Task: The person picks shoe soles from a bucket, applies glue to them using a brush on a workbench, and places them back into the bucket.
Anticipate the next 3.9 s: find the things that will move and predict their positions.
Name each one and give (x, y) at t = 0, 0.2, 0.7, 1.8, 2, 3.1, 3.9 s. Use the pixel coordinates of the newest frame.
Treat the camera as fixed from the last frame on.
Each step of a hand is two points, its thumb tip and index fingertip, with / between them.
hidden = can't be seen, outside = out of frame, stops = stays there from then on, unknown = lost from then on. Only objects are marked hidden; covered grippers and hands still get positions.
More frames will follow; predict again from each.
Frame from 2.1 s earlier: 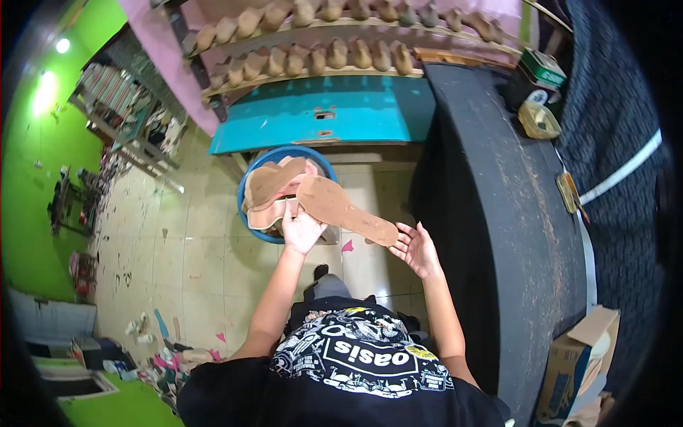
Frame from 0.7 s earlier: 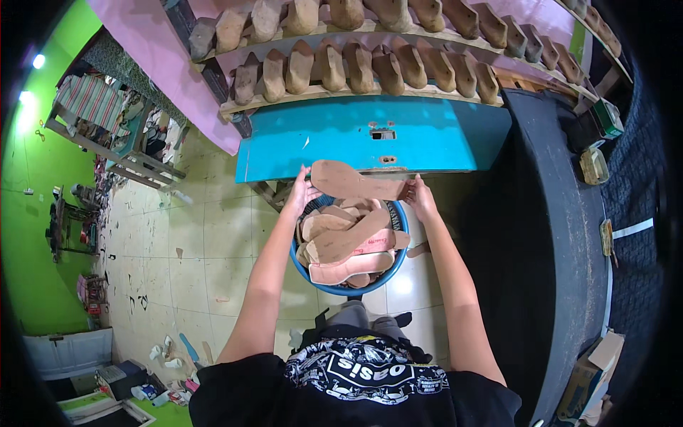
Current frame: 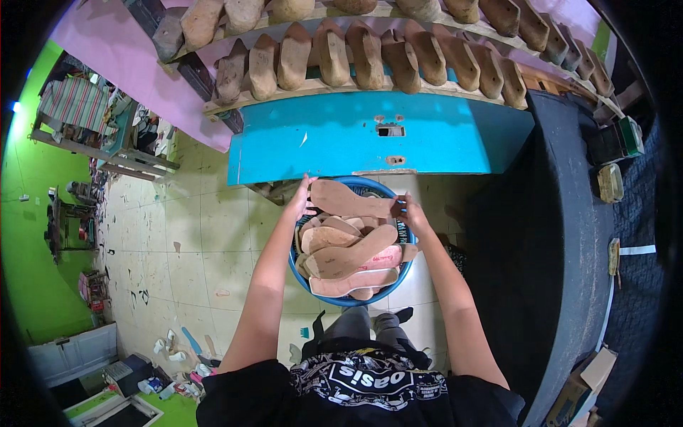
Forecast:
left hand: (305, 173)/(315, 179) (306, 177)/(315, 184) (310, 183)/(315, 192) (411, 219)/(409, 210) (477, 262)/(476, 250) (556, 408)/(561, 404) (530, 424)/(536, 418)
right hand: (408, 193)/(394, 198) (407, 194)/(393, 200) (405, 191)/(391, 200) (495, 256)/(475, 246) (532, 313)/(518, 295) outside/(544, 421) outside

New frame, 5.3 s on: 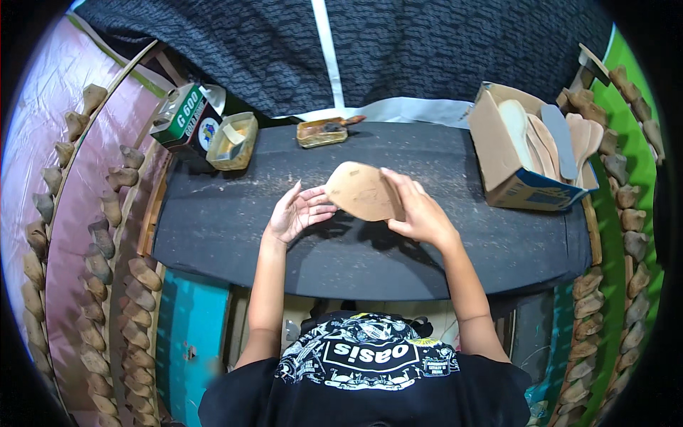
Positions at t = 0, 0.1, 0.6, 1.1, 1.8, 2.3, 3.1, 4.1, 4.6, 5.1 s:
tan shoe sole with one white side: (378, 195) (357, 196) (340, 203) stops
glue brush with wooden handle: (343, 123) (343, 123) (343, 123) (345, 124) (328, 120) (341, 111) (353, 116) (332, 206) (370, 213) (337, 209)
left hand: (300, 182)/(329, 189) (291, 175)/(317, 185) (295, 177)/(307, 190) (295, 182)/(308, 191) unknown
right hand: (394, 219)/(391, 170) (373, 215)/(362, 170) (349, 215)/(333, 177) (359, 119)/(368, 119) (338, 109)/(338, 114) (359, 103)/(358, 104) (379, 116)/(376, 114) (365, 208)/(360, 203) (407, 212)/(403, 209) (372, 210)/(367, 205)

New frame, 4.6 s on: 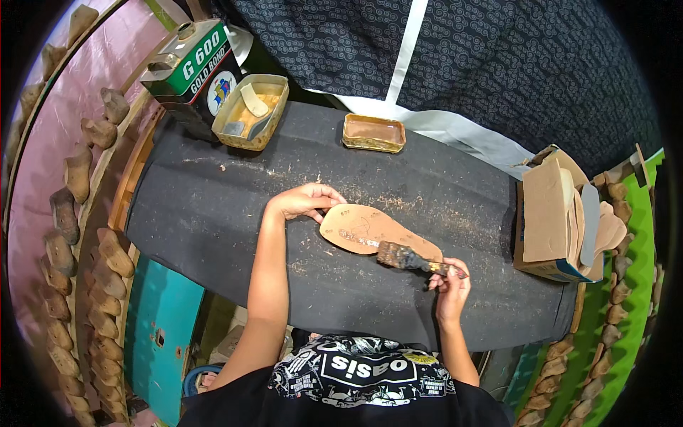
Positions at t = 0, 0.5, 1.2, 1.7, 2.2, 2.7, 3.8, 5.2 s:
glue brush with wooden handle: (417, 263) (385, 253) (419, 257) (402, 258) (385, 257) (413, 262) (390, 245) (438, 251)
right hand: (452, 268)/(447, 260) (420, 259)/(414, 250) (451, 258)/(445, 251) (431, 257)/(426, 251) (416, 258)/(413, 249) (444, 261)/(439, 255) (420, 250)/(416, 242) (467, 249)/(461, 246)

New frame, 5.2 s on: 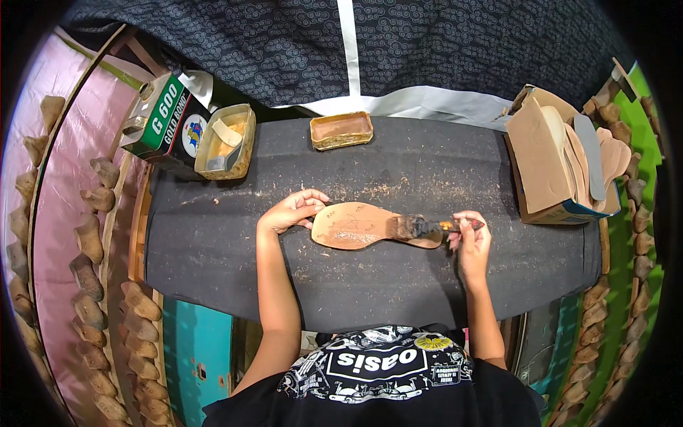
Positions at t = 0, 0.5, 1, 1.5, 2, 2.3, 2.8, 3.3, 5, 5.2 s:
tan shoe sole with one white side: (377, 225) (376, 228) (373, 227) (374, 227) (377, 226) (374, 226) (362, 213) (349, 190) (339, 175) (338, 174)
glue brush with wooden handle: (433, 226) (398, 215) (409, 210) (420, 212) (433, 214) (453, 226) (431, 143) (373, 120) (418, 170) (406, 168)
left hand: (322, 207)/(327, 202) (323, 206)/(329, 201) (323, 207)/(327, 201) (322, 208)/(327, 200) (323, 207)/(328, 199) (321, 208)/(326, 200) (310, 190)/(314, 185) (298, 179)/(300, 173) (281, 176)/(283, 173) (280, 175)/(281, 173)
right hand: (462, 218)/(456, 216) (426, 206)/(420, 204) (440, 198)/(432, 197) (448, 200)/(443, 200) (465, 204)/(458, 201) (479, 213)/(474, 213) (463, 139)/(455, 137) (386, 107)/(386, 111) (443, 160)/(436, 160) (438, 161)/(431, 159)

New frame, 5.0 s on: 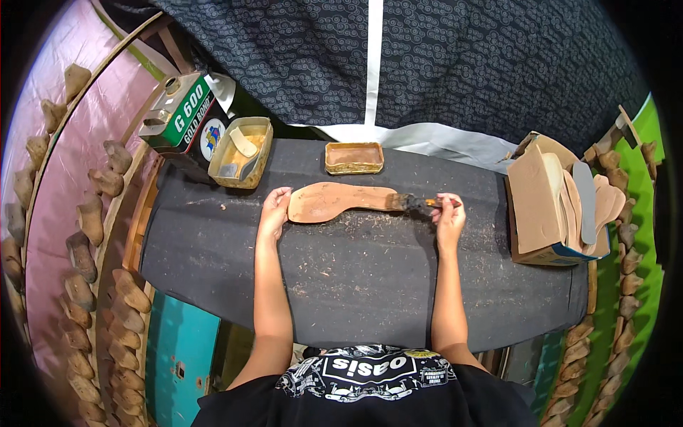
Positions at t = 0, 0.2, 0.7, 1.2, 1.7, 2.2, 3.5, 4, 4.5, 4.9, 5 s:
glue brush with wooden handle: (419, 203) (409, 200) (427, 205) (423, 205) (424, 202) (412, 201) (401, 196) (401, 195) (408, 194) (401, 193) (417, 195)
right hand: (444, 197)/(437, 195) (439, 197)/(432, 194) (452, 199)/(445, 198) (447, 199)/(440, 199) (449, 198)/(442, 197) (438, 196)/(431, 194) (430, 195)/(422, 194) (427, 195)/(420, 193) (429, 196)/(425, 192) (423, 196)/(419, 192) (438, 197)/(434, 194)

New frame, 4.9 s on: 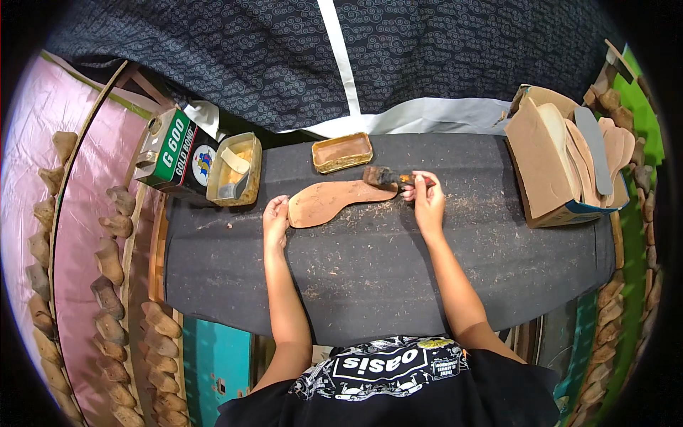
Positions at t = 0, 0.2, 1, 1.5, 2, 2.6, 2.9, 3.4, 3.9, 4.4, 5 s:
glue brush with wooden handle: (396, 178) (413, 177) (414, 177) (411, 178) (415, 181) (410, 181) (411, 181) (414, 180) (420, 181) stops
right hand: (418, 177)/(415, 174) (435, 175)/(431, 172) (433, 176)/(430, 173) (432, 178)/(429, 175) (434, 177)/(432, 175) (429, 179)/(427, 176) (432, 179)/(429, 177) (435, 177)/(432, 176) (441, 177)/(437, 176) stops

